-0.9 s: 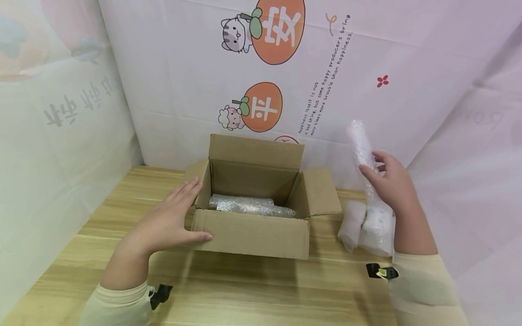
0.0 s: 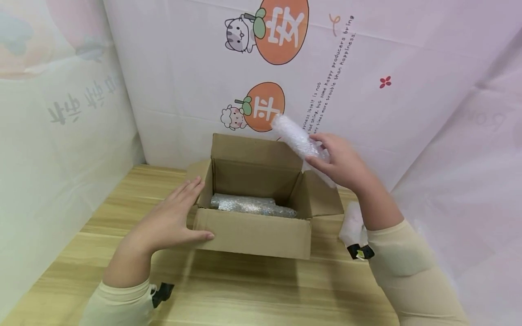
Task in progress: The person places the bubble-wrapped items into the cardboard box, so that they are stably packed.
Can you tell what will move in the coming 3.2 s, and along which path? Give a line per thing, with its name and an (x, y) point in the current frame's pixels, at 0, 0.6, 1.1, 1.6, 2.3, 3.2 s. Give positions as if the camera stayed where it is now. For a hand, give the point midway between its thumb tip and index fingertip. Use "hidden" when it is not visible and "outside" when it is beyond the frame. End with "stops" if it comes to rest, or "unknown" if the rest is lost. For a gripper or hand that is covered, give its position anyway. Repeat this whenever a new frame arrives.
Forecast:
slim white bubble-wrapped roll: (303, 148) (272, 160) (260, 172) (264, 192) stops
right hand: (313, 148) (281, 162) (270, 173) (270, 177) (297, 159) (374, 154)

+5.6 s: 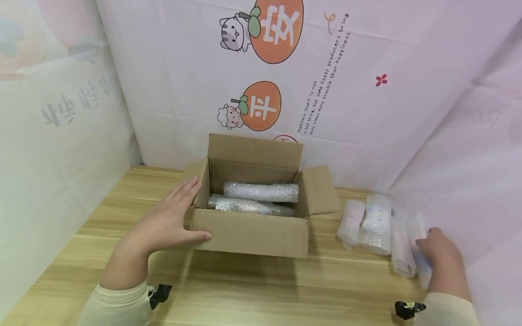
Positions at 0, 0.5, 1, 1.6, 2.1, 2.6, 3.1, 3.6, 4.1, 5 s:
flat bubble-wrapped blue and cream item: hidden (420, 224) (397, 189) (361, 155) (319, 134) (281, 151) (262, 169) (258, 179) stops

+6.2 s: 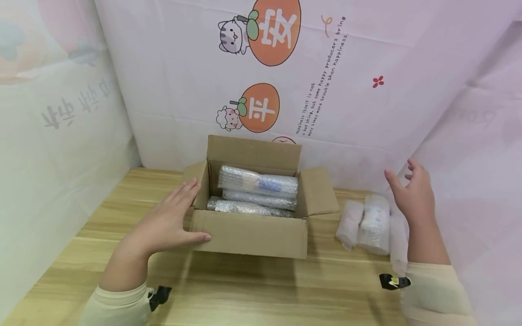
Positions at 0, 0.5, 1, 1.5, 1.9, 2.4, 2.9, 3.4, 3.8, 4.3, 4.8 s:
long pinkish bubble-wrapped item: (398, 243) (398, 243) (398, 243) (401, 246) (405, 237) (402, 212) (384, 182) (362, 155) (330, 144) (295, 156) (261, 178)
right hand: (406, 165) (411, 203) (405, 225) (405, 231) (412, 222) (409, 197) (389, 166) (361, 143) (329, 139) (289, 150) (258, 177)

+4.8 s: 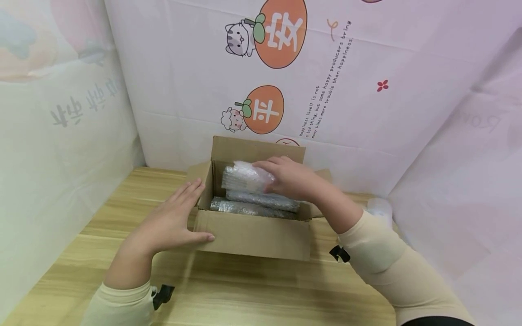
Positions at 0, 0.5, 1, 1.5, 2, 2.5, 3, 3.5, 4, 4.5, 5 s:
long pinkish bubble-wrapped item: (266, 179) (259, 191) (259, 202) (260, 203) stops
thick white bubble-wrapped bundle: (379, 213) (379, 213) (379, 213) (379, 213) (379, 213) (379, 213) (379, 213) (382, 228) (385, 227) (385, 228) (387, 204)
right hand: (263, 179) (255, 193) (259, 200) (259, 202) (279, 180) (367, 141) (394, 183) (385, 213) (386, 220) (387, 218) (389, 196)

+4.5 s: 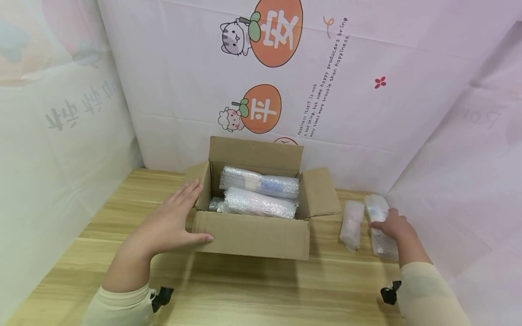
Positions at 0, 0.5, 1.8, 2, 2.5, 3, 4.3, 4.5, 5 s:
thick white bubble-wrapped bundle: (382, 227) (382, 203) (321, 135) (301, 136) (264, 173) (260, 180) (260, 190) stops
right hand: (387, 216) (388, 194) (331, 139) (310, 141) (270, 169) (264, 179) (262, 189) (263, 187) (280, 166)

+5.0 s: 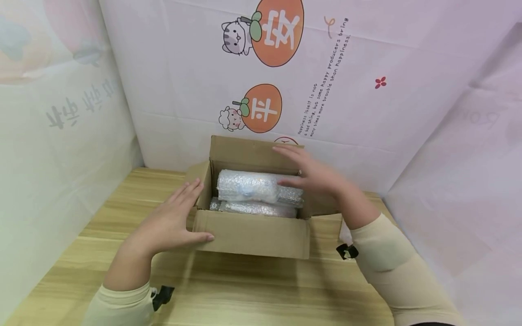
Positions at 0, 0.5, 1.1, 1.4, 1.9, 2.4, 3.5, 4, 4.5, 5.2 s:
small pink bubble-wrapped item: (346, 232) (346, 232) (346, 232) (346, 232) (346, 232) (352, 224) (368, 186) (360, 151) (312, 144) (259, 196)
right hand: (280, 165) (344, 138) (384, 170) (376, 190) (364, 211) (360, 216) (377, 181) (371, 154) (328, 150) (271, 195)

